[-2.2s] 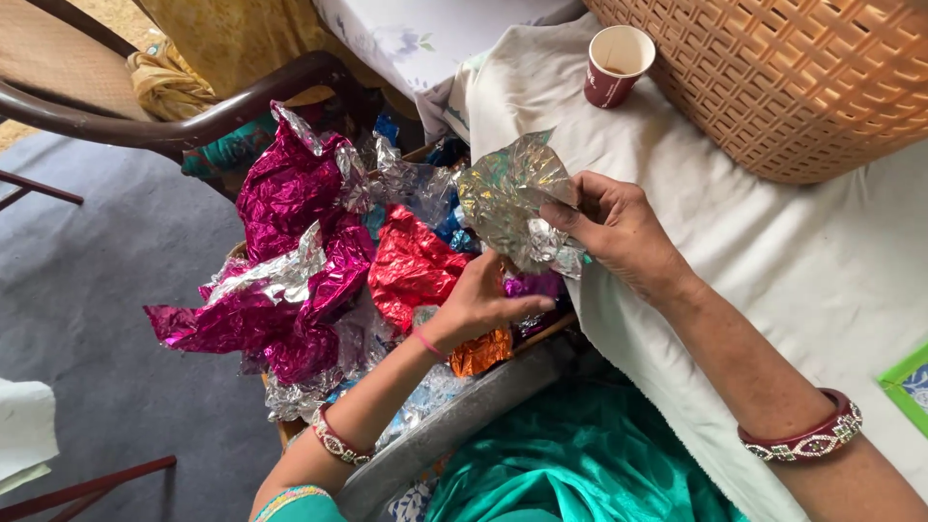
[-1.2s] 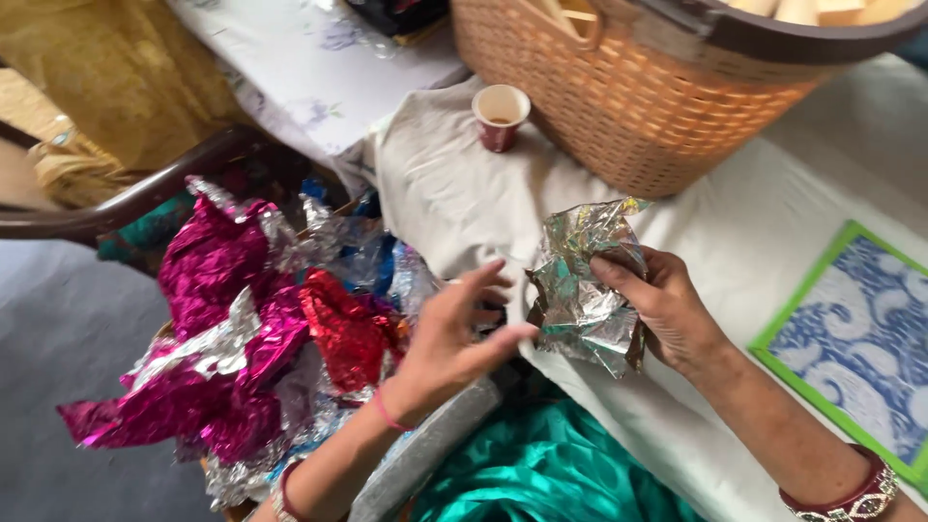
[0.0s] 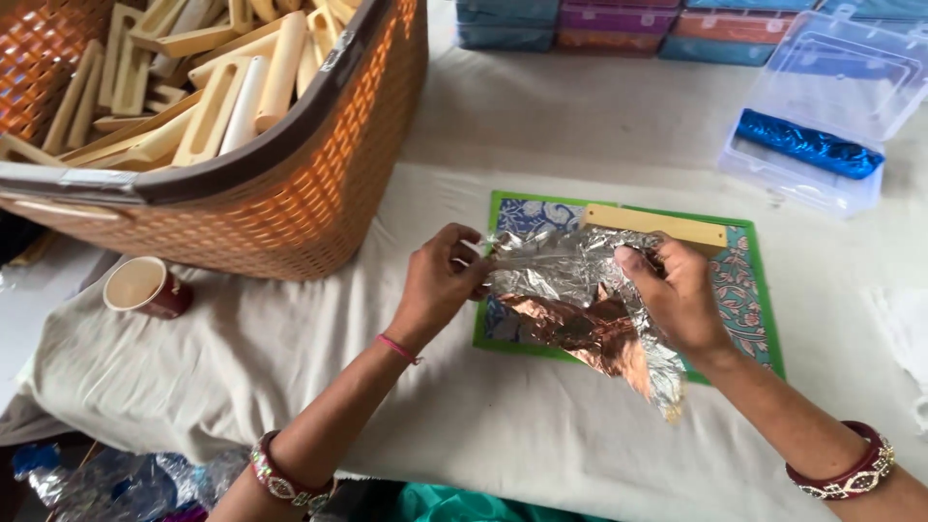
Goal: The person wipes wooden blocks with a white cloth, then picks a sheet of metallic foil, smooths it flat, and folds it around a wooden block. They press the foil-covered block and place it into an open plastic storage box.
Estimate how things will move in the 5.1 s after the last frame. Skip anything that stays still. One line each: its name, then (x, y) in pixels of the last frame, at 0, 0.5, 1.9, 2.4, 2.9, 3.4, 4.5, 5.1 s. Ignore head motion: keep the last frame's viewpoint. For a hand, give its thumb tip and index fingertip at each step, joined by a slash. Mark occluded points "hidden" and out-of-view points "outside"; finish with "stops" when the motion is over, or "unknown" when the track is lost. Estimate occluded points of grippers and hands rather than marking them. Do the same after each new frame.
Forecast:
silver and copper-brown foil sheet: (587, 297) (593, 315) (600, 341) (601, 328) (599, 292) (588, 326) (596, 314) (622, 268)
wooden block: (654, 229) (654, 229) (654, 229) (654, 229) (654, 229) (654, 229) (659, 222) (829, 234)
left hand: (489, 262)/(481, 244) (572, 378)/(560, 362) (612, 399)/(618, 318) (614, 403)/(617, 318) (600, 398)/(613, 329) (600, 382)/(588, 296) (598, 310)/(590, 247) (630, 275)/(613, 215)
right hand: (620, 252)/(609, 249) (617, 268)/(626, 274) (525, 245)/(521, 217) (566, 159)/(566, 152) (342, 386)/(302, 381) (562, 301)/(553, 273) (693, 257)/(671, 202) (784, 236)/(817, 185)

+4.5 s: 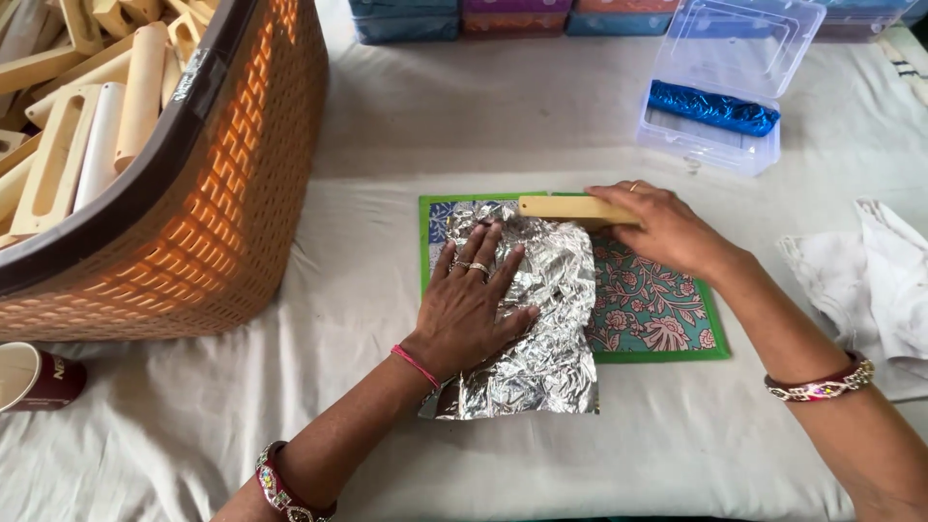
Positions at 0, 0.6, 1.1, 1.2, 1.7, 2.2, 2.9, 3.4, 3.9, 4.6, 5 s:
silver and copper-brown foil sheet: (534, 312) (552, 260) (536, 270) (545, 264) (541, 248) (550, 237) (559, 268) (551, 267) (540, 266) (525, 259) (539, 260)
wooden block: (580, 210) (731, 204) (756, 214) stops
left hand: (535, 308)/(518, 244) (561, 267)/(537, 208) (561, 276)/(513, 193) (557, 274)/(514, 192) (538, 254)/(515, 191) (561, 252)/(562, 202) (581, 292)/(565, 225) (578, 288)/(562, 222) (569, 295)/(554, 218) (507, 222)/(494, 186) (536, 240)/(539, 206)
right hand: (617, 239)/(589, 188) (694, 211)/(715, 158) (542, 238)/(567, 186) (567, 237)/(595, 181) (511, 306)/(529, 231) (522, 343)/(526, 268) (686, 354)/(692, 312) (633, 356)/(616, 329) (526, 269)/(533, 211) (525, 281)/(550, 207) (557, 314)/(557, 236)

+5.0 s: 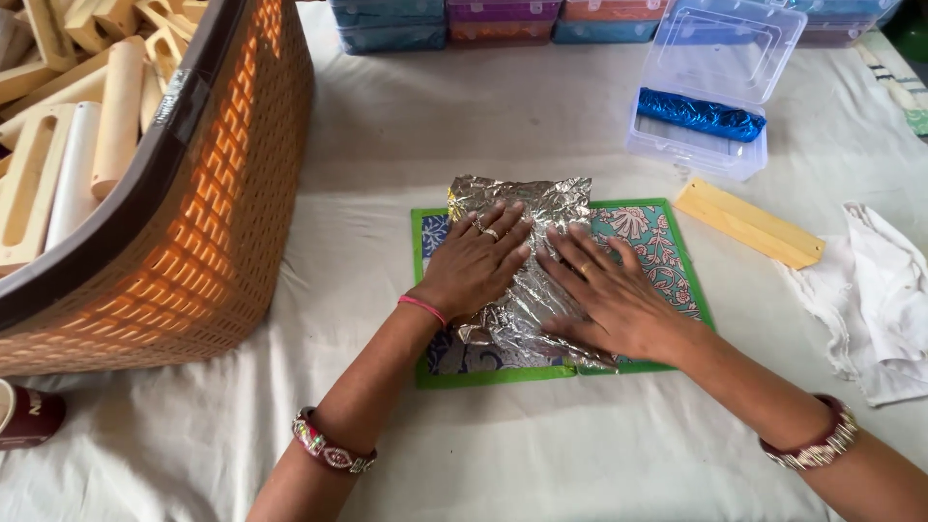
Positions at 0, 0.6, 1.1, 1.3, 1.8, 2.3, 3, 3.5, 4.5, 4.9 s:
silver and copper-brown foil sheet: (528, 273) (538, 284) (534, 283) (538, 281) (522, 294) (511, 290) (515, 288) stops
wooden block: (748, 222) (735, 226) (735, 223) (727, 217) (505, 211) (511, 214) (519, 222) stops
left hand: (525, 253)/(528, 219) (543, 294)/(526, 225) (544, 293)/(527, 223) (544, 291)/(526, 222) (532, 295)/(510, 221) (482, 281)/(436, 187) (453, 198)/(426, 159) (465, 203)/(430, 162) (471, 198)/(461, 197) (466, 203)/(458, 190)
right hand: (546, 327)/(546, 249) (749, 249)/(763, 208) (748, 255)/(751, 214) (737, 252)/(747, 205) (528, 236)/(522, 189) (531, 241)/(526, 198) (559, 180)/(561, 153) (577, 199)/(569, 177) (570, 218)/(569, 194) (573, 219)/(571, 195)

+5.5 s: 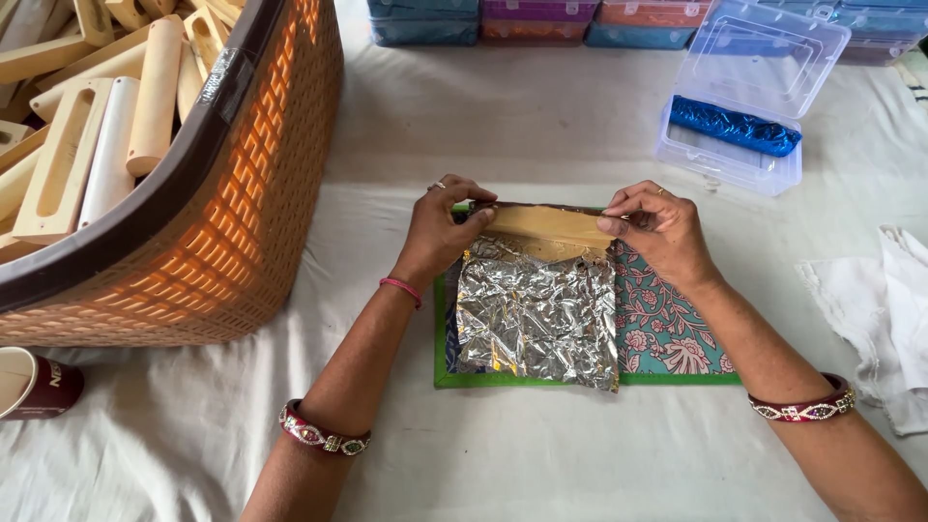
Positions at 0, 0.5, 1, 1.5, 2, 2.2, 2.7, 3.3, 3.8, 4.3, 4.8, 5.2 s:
left hand: (491, 212)/(492, 200) (481, 246)/(481, 243) (476, 257)/(483, 250) (466, 256)/(466, 259) (507, 249)/(498, 216) (503, 254)/(497, 216) (503, 261)/(493, 215) (517, 266)/(494, 191) (511, 264)/(498, 201) (510, 264)/(495, 218) (429, 224)/(433, 212) (512, 244)/(505, 202)
right hand: (604, 225)/(606, 218) (594, 270)/(603, 264) (590, 252)/(621, 256) (588, 268)/(590, 225) (590, 269)/(594, 225) (588, 269)/(592, 222) (577, 263)/(584, 223) (574, 268)/(587, 227) (575, 269)/(588, 237) (577, 276)/(591, 216) (581, 266)/(590, 222) (582, 265)/(593, 221)

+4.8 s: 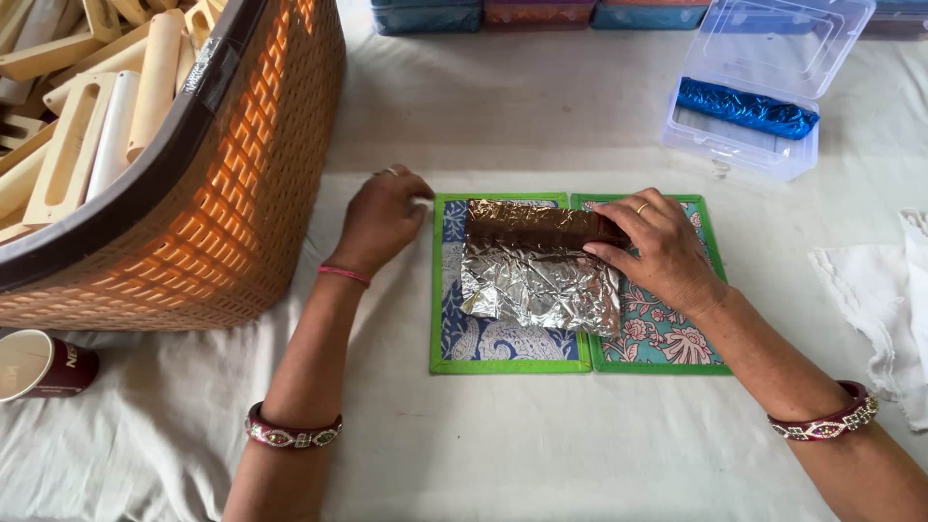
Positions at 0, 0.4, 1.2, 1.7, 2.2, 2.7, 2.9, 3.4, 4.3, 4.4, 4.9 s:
silver and copper-brown foil sheet: (541, 267) (543, 268) (542, 272) (536, 261) (538, 257) (541, 256) (541, 257) (538, 251) (536, 250) (535, 251) (540, 244)
left hand: (432, 212)/(437, 200) (515, 231)/(508, 189) (510, 253)/(507, 215) (487, 260)/(477, 184) (504, 221)/(493, 175) (502, 245)/(491, 212) (503, 249)/(493, 212) (493, 253)/(488, 212) (502, 245)/(488, 224) (500, 247)/(486, 224) (490, 265)/(485, 224)
right hand: (587, 253)/(596, 209) (588, 253)/(599, 208) (593, 249)/(588, 220) (588, 260)/(587, 217) (586, 261)/(589, 216) (579, 269)/(589, 223) (587, 252)/(592, 206) (580, 270)/(585, 218) (575, 271)/(590, 231) (579, 267)/(588, 226) (574, 276)/(579, 222)

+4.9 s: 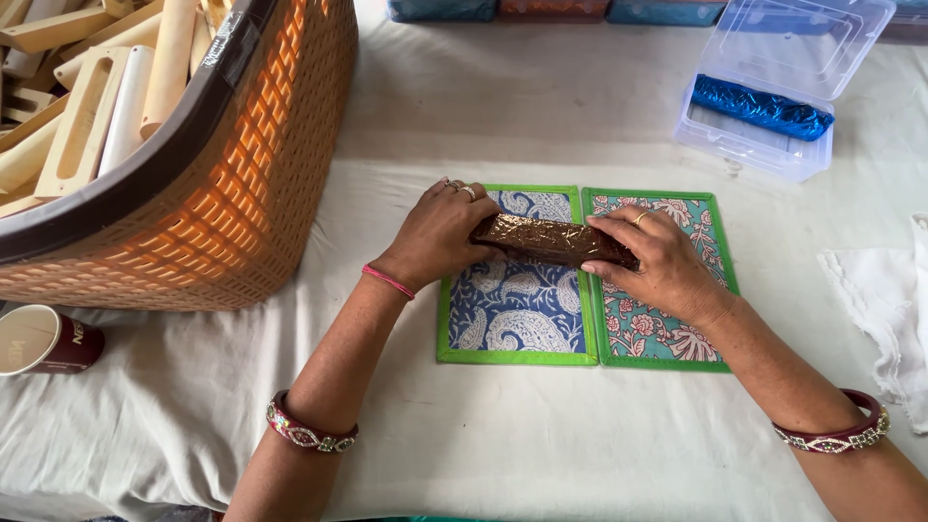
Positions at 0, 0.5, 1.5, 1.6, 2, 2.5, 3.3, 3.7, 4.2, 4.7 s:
silver and copper-brown foil sheet: (551, 242) (570, 245) (559, 246) (556, 246) (552, 249) (550, 255) (551, 245) (552, 245) (540, 243) (554, 244)
wooden block: (551, 242) (570, 245) (559, 246) (556, 246) (552, 249) (550, 255) (551, 245) (552, 245) (540, 243) (554, 244)
left hand: (501, 262)/(497, 221) (553, 246)/(549, 181) (526, 242)/(523, 196) (515, 233)/(519, 197) (509, 241)/(496, 206) (504, 273)/(502, 231) (507, 266)/(500, 236) (505, 267)/(496, 236) (475, 257)/(476, 225) (528, 245)/(530, 206)
right hand: (585, 275)/(591, 221) (583, 279)/(590, 228) (593, 293)/(600, 218) (605, 281)/(601, 222) (607, 267)/(603, 231) (602, 287)/(598, 243) (579, 323)/(589, 242) (600, 276)/(600, 218) (587, 275)/(570, 224) (590, 273)/(580, 223)

